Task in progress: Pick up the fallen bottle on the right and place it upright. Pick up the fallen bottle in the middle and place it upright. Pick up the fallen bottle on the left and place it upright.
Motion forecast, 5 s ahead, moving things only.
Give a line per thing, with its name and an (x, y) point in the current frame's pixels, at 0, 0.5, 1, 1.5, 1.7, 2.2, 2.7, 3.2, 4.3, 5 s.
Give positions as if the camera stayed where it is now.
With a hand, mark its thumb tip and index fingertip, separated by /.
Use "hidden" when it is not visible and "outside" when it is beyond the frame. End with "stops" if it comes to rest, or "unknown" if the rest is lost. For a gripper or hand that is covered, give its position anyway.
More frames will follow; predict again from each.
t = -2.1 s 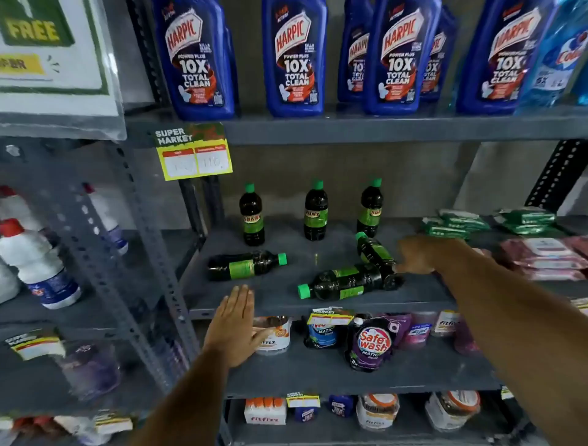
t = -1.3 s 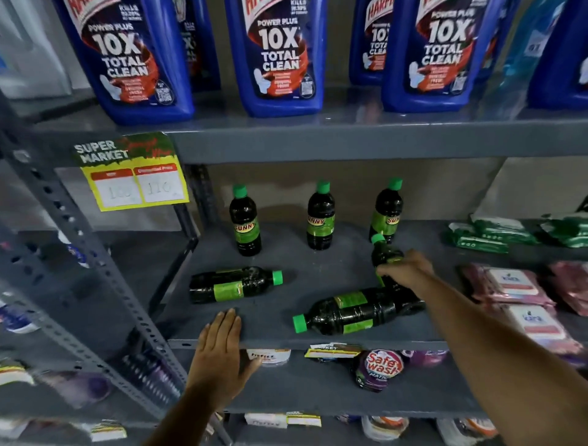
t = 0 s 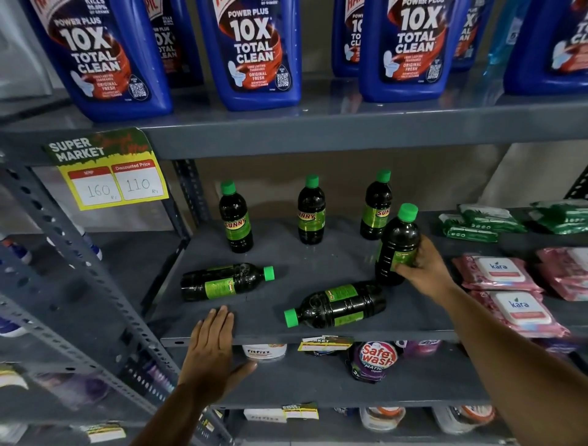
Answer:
dark Sunny bottle with green cap: (337, 306) (337, 306) (337, 306) (337, 306) (333, 309) (319, 262) (330, 256) (326, 254) (313, 249) (313, 249)
dark Sunny bottle with green cap: (226, 281) (226, 281) (226, 281) (226, 281) (226, 281) (226, 281) (226, 281) (226, 281) (225, 279) (194, 255)
left hand: (255, 366)/(227, 323) (254, 369)/(226, 325) (255, 370)/(227, 323) (249, 363)/(226, 320) (243, 368)/(218, 323) (242, 374)/(219, 322) (243, 375)/(218, 323) (243, 380)/(218, 324) (226, 339)/(187, 303) (230, 339)/(185, 303)
right hand: (391, 271)/(404, 240) (389, 269)/(402, 242) (377, 279)/(393, 246) (365, 291)/(366, 260) (345, 325)/(319, 278) (315, 287)/(322, 250) (315, 284)/(335, 259) (308, 282)/(336, 251) (261, 278)/(263, 258) (183, 244)/(177, 214)

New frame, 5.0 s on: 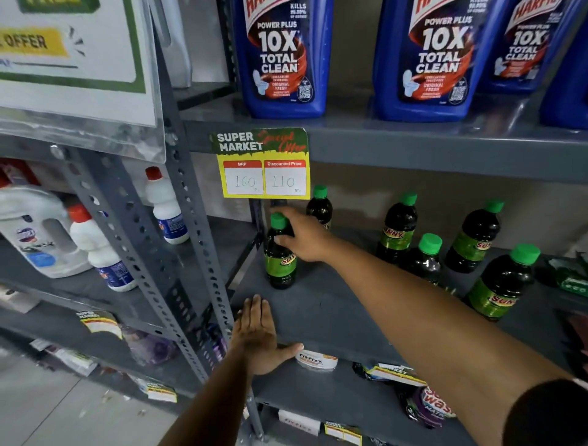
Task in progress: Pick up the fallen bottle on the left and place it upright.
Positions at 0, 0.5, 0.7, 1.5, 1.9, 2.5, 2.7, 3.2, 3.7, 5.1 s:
dark Sunny bottle with green cap: (501, 285) (501, 285) (501, 285) (501, 285) (501, 285) (501, 285) (501, 285) (501, 285) (501, 285) (519, 327)
dark Sunny bottle with green cap: (421, 269) (421, 269) (421, 269) (421, 269) (421, 269) (415, 277) (415, 277) (413, 301) stops
dark Sunny bottle with green cap: (280, 252) (288, 254) (290, 254) (295, 257) (296, 286) stops
left hand: (303, 343)/(261, 296) (301, 347)/(262, 297) (302, 346)/(261, 297) (295, 367)/(263, 297) (286, 373)/(262, 298) (288, 371)/(262, 298) (278, 344)/(261, 297) (290, 371)/(262, 298) stops
right hand: (275, 241)/(273, 211) (279, 241)/(281, 205) (285, 265)/(292, 239) (297, 288)/(302, 254) (302, 316)/(304, 279) (380, 303)/(434, 288) (387, 302)/(423, 278) (392, 334)/(415, 307) (486, 315)/(535, 311) (469, 344)/(518, 337)

